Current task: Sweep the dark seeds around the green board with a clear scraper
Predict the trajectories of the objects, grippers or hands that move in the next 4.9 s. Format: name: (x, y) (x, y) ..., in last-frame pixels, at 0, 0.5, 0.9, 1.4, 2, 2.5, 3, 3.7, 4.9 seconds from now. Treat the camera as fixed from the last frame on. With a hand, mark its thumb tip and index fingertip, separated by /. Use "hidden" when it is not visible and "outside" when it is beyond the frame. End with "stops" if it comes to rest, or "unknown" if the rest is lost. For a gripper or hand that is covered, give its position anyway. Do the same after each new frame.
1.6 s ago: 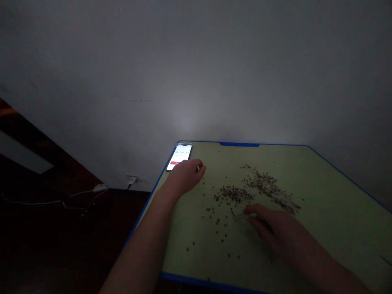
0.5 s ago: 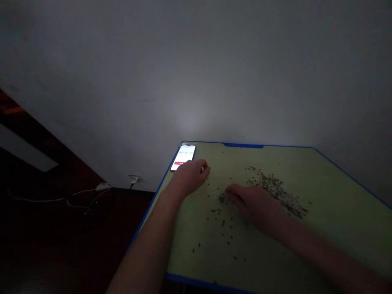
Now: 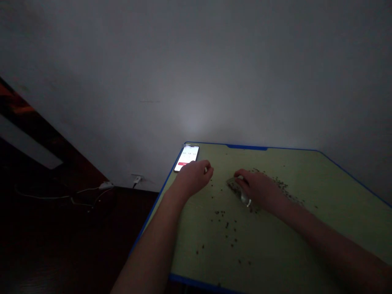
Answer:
clear plastic scraper: (239, 192) (230, 202) (239, 187) (235, 171) (225, 173) (221, 174) (214, 211) (224, 226) (246, 230)
pile of dark seeds: (263, 193) (274, 193) (258, 199) (256, 195) (273, 192) stops
left hand: (212, 169)/(209, 172) (212, 169)/(208, 172) (211, 169)/(208, 172) (210, 169)/(207, 172) (209, 168)/(206, 171) (205, 166)/(204, 169) (203, 162)/(202, 165) (202, 162)/(201, 164) (201, 155)/(199, 158)
right hand: (238, 180)/(235, 178) (233, 194)/(228, 193) (238, 175)/(236, 174) (234, 163)/(232, 163) (223, 166)/(222, 169) (218, 168)/(220, 171) (209, 199)/(210, 200) (221, 212)/(222, 215) (240, 215)/(238, 219)

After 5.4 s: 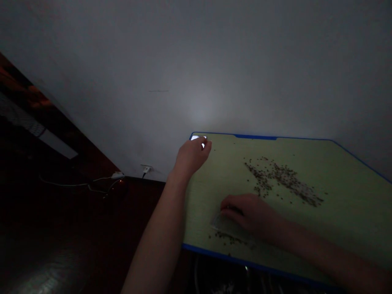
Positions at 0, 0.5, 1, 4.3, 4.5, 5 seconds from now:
clear plastic scraper: (229, 225) (232, 244) (228, 227) (294, 140) (264, 132) (234, 141)
left hand: (211, 142)/(208, 147) (211, 143)/(208, 147) (211, 143)/(209, 147) (226, 138)/(223, 150) (219, 138)/(219, 147) (206, 136)/(208, 147)
right hand: (225, 210)/(222, 214) (223, 226)/(220, 231) (221, 216)/(219, 220) (301, 141)/(293, 143) (268, 130)/(266, 133) (236, 138)/(237, 140)

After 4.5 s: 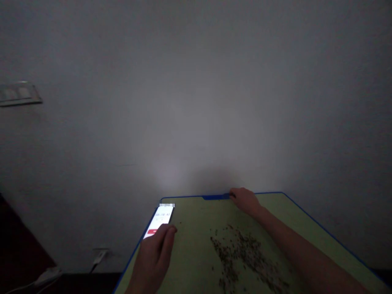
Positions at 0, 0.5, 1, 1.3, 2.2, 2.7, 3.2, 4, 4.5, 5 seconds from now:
clear plastic scraper: (230, 197) (206, 208) (187, 222) (197, 226) (205, 222) (221, 240) (219, 232) (223, 251) outside (245, 262)
pile of dark seeds: (242, 256) (242, 256) (242, 256) (242, 256) (242, 256) (241, 264) (243, 260) (241, 270) (245, 253) (252, 264)
left hand: (175, 231)/(179, 237) (160, 232)/(167, 240) (155, 231)/(160, 241) (155, 231)/(160, 244) (162, 229)/(164, 241) (171, 233)/(170, 251) (175, 233)/(176, 247) (174, 235)/(177, 248) (176, 235)/(177, 247) (180, 236)/(180, 251)
right hand: (232, 195)/(232, 197) (207, 205)/(210, 206) (190, 217)/(189, 220) (202, 219)/(200, 223) (205, 219)/(204, 223) (227, 232)/(225, 238) (224, 228)/(218, 232) (230, 244)/(220, 249) outside (259, 259)/(245, 271)

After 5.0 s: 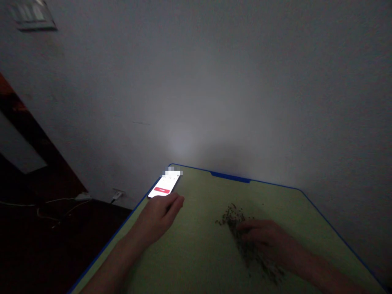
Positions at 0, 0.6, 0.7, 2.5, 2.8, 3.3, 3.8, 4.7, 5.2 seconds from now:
clear plastic scraper: (240, 238) (226, 217) (235, 216) outside (258, 248) (245, 210) (266, 253) (233, 212) (260, 186)
pile of dark seeds: (249, 243) (251, 245) (252, 244) (251, 240) (247, 230) (235, 209) (241, 214) (233, 205) (241, 208)
left hand: (183, 199)/(180, 211) (183, 200)/(179, 213) (184, 201)/(179, 213) (189, 204)/(183, 214) stops
right hand: (256, 240)/(238, 246) (234, 215)/(222, 215) (246, 215)/(233, 216) outside (262, 256)/(251, 248) (249, 213)/(241, 210) (270, 254)/(262, 255) (237, 211)/(234, 215) (256, 180)/(256, 178)

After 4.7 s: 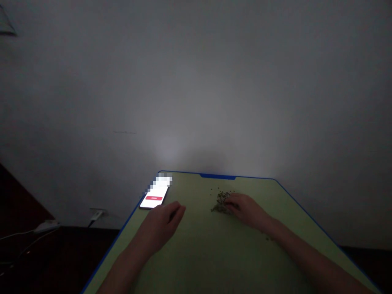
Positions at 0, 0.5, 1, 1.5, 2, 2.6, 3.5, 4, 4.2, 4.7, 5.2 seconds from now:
clear plastic scraper: (224, 208) (244, 182) (221, 183) (205, 190) (202, 214) (203, 198) (254, 193) (277, 193) (269, 182) (261, 192) (274, 217)
pile of dark seeds: (223, 202) (231, 204) (231, 204) (226, 205) (226, 206) (228, 211) (246, 206) stops
right hand: (227, 207)/(225, 211) (240, 178)/(240, 175) (220, 179)/(220, 175) (207, 188)/(203, 185) (203, 209)/(196, 207) (204, 197)/(199, 190) (256, 190)/(252, 186) (278, 189)/(274, 189) (268, 180)/(265, 181) (262, 191)/(259, 193) (278, 217)/(276, 220)

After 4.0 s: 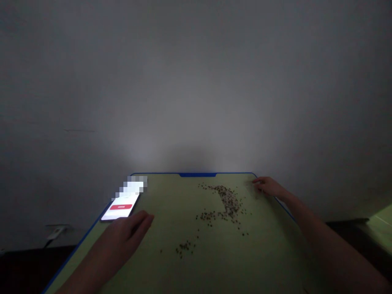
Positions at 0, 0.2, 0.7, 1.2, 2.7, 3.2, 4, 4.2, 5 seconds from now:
clear plastic scraper: (255, 187) (247, 177) (239, 188) (251, 213) (229, 255) (184, 248) (215, 238) (213, 254) (212, 254)
pile of dark seeds: (226, 203) (226, 203) (225, 202) (226, 205) (218, 214) (223, 206) (219, 211) stops
left hand: (153, 219)/(145, 234) (155, 219)/(148, 235) (155, 218)/(148, 232) (156, 218)/(149, 230) (154, 218)/(145, 232) (155, 219)/(147, 232) (158, 225)/(145, 242) stops
right hand: (255, 184)/(252, 184) (246, 176)/(244, 177) (240, 187)/(237, 189) (254, 212)/(252, 215) (231, 248)/(228, 238) (189, 237)/(187, 230) (218, 235)/(210, 233) (215, 249)/(206, 252) (213, 247)/(207, 250)

